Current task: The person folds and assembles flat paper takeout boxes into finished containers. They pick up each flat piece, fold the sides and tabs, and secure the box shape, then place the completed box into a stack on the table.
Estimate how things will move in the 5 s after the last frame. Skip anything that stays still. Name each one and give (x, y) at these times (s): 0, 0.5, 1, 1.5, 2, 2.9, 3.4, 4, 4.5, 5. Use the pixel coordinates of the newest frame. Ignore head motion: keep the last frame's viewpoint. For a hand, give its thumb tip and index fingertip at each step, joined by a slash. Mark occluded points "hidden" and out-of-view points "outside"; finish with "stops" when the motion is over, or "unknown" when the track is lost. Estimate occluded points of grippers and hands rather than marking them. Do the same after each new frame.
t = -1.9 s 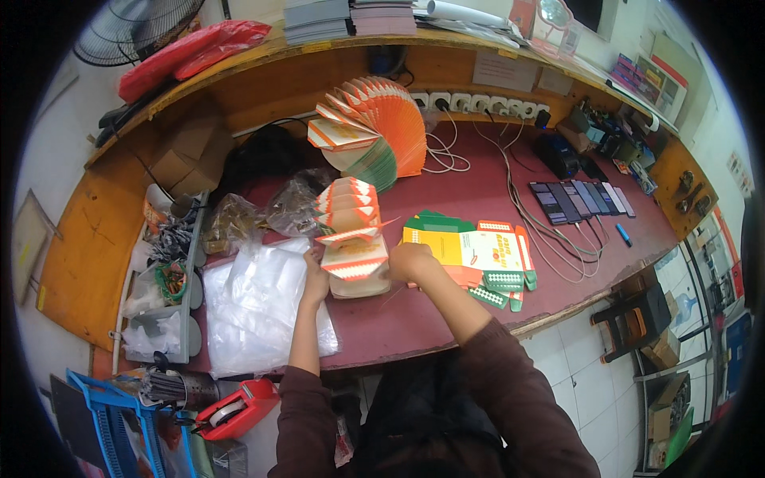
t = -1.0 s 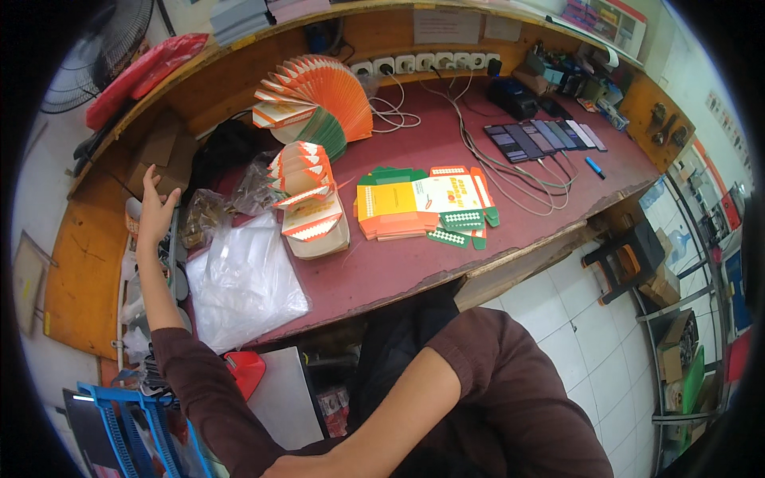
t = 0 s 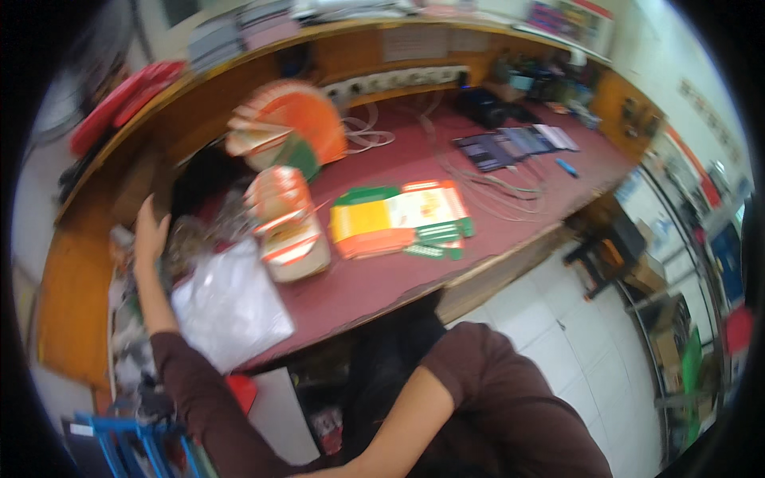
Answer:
bunch of flat takeout box blanks: (397, 214) (397, 214) (397, 214) (397, 214) (397, 214) (397, 214) (396, 216) (404, 205) (403, 198) (409, 218)
left hand: (163, 218)/(150, 195) (283, 195)/(277, 182) (286, 201)/(281, 192) (282, 205)/(279, 200) (252, 217)/(251, 215) (431, 254)/(428, 224) (430, 249)/(427, 225) (380, 211)/(375, 187) (375, 213)/(365, 206) (380, 239)/(369, 237)
right hand: outside (300, 384)/(287, 360) (301, 393)/(286, 367) (302, 399)/(286, 375) (301, 407)/(280, 385) (455, 218)/(466, 210) (447, 237)/(444, 218) (463, 184)/(461, 177) (447, 193)/(442, 162) (395, 236)/(406, 234)

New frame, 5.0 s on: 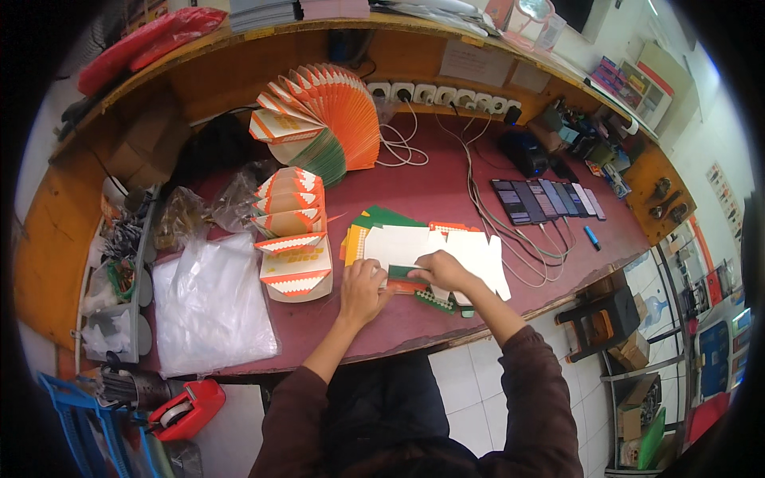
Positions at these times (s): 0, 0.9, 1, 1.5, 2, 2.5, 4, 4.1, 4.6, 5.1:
bunch of flat takeout box blanks: (428, 257) (430, 256) (432, 257) (427, 252) (425, 253) (421, 256) (427, 252) (447, 229) (452, 191) (438, 261)
left hand: (394, 274)/(381, 268) (398, 262)/(372, 236) (420, 288)/(404, 255) (427, 271)/(403, 273) (413, 272)/(393, 274) (414, 287)/(391, 279) (446, 265)/(446, 264) (452, 227)/(459, 229) (451, 183)/(448, 171) (380, 247)/(368, 229)
right hand: (409, 274)/(420, 272) (431, 277)/(439, 255) (435, 299)/(439, 275) (434, 260)/(441, 237) (435, 291)/(439, 259) (444, 265)/(453, 260) (481, 274)/(495, 261) (505, 256)/(507, 234) (467, 215)/(479, 214) (394, 270)/(417, 275)

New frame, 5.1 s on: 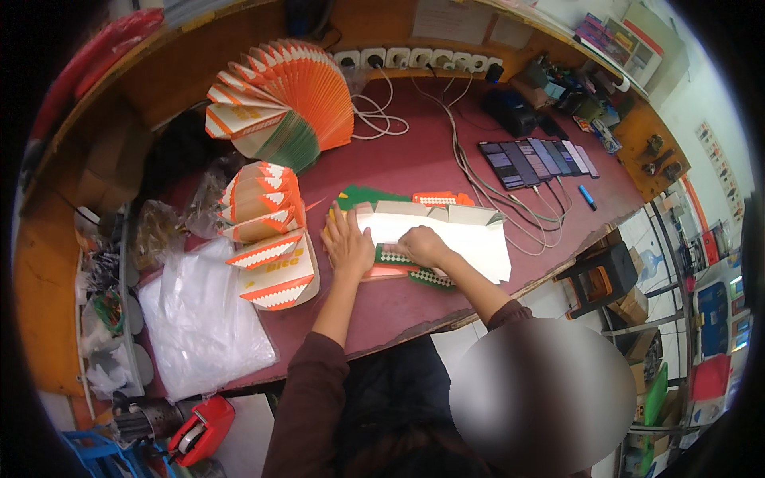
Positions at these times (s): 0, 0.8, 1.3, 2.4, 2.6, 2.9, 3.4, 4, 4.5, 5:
bunch of flat takeout box blanks: (430, 237) (425, 230) (427, 230) (414, 226) (410, 224) (407, 223) (412, 229) (402, 235) (400, 234) (405, 223)
left hand: (367, 228)/(351, 211) (372, 230)/(346, 207) (417, 262)/(409, 249) (404, 218)/(389, 234) (406, 225)/(390, 241) (409, 230)/(393, 244) (457, 264)/(443, 235) (454, 258)/(447, 254) (460, 264)/(448, 253) (459, 220)/(439, 196)
right hand: (385, 252)/(410, 254) (433, 256)/(434, 239) (427, 255)/(436, 249) (443, 260)/(449, 252) (441, 232)/(449, 234) (435, 213)/(436, 206) (476, 276)/(489, 260) (473, 251)/(483, 242) (474, 241)/(488, 242) (464, 283)/(474, 267)

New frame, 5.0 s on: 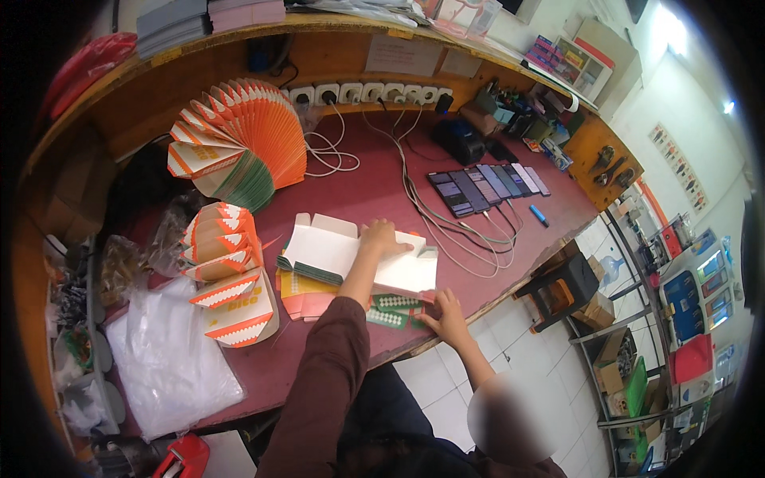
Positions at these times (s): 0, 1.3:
bunch of flat takeout box blanks: (359, 257) (393, 281)
left hand: (411, 251)/(391, 229) (403, 280)/(386, 276)
right hand: (420, 311)/(428, 295) (456, 318)/(445, 299)

